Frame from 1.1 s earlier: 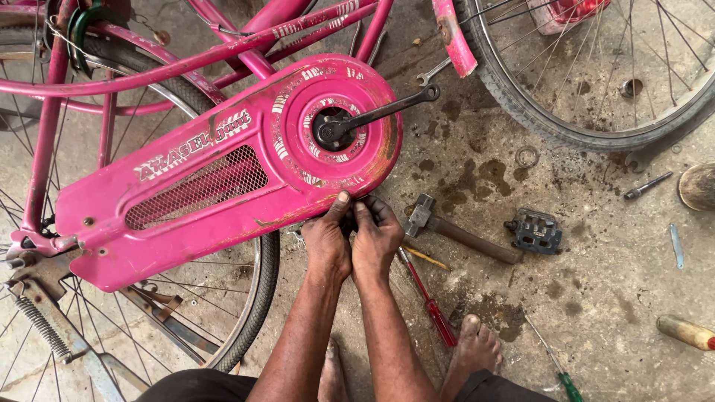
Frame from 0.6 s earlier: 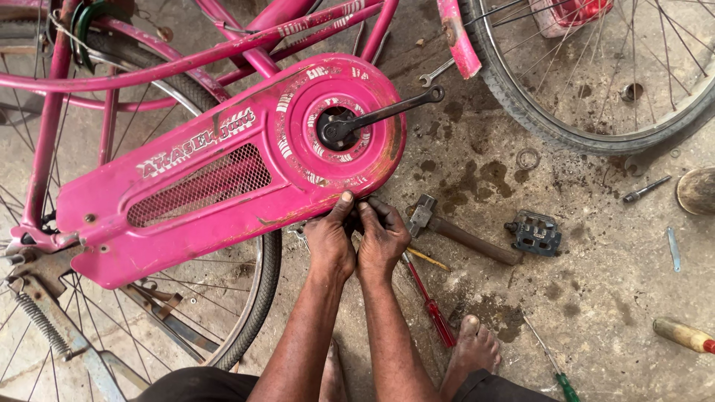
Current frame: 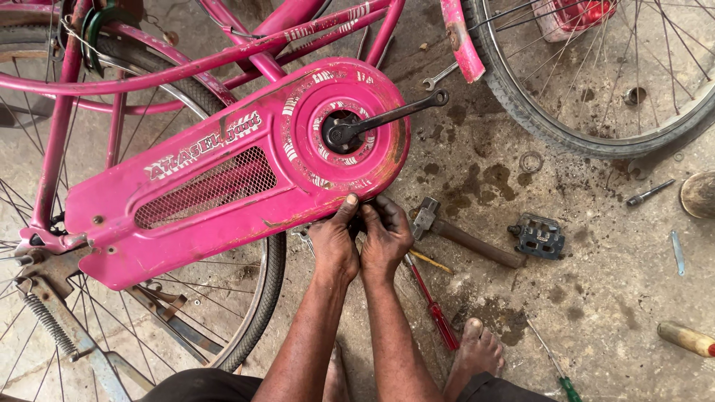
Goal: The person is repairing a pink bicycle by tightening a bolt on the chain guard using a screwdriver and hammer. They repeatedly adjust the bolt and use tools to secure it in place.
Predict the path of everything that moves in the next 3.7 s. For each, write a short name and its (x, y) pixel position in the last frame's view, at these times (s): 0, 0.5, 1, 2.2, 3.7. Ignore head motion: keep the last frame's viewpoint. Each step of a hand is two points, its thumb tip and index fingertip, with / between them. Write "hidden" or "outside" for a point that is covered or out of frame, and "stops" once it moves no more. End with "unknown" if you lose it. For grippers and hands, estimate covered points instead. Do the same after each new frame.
bolt with silver washer: hidden (369, 201) (454, 206) (424, 252) hidden
left hand: (351, 198)/(347, 193) (339, 194)/(343, 188) (331, 175)/(342, 173) (272, 275)/(261, 267) (450, 338)/(471, 310)
right hand: (368, 206)/(376, 197) (368, 207)/(376, 198) (453, 210)/(463, 207) (423, 248)/(422, 241) (564, 392)/(573, 370)

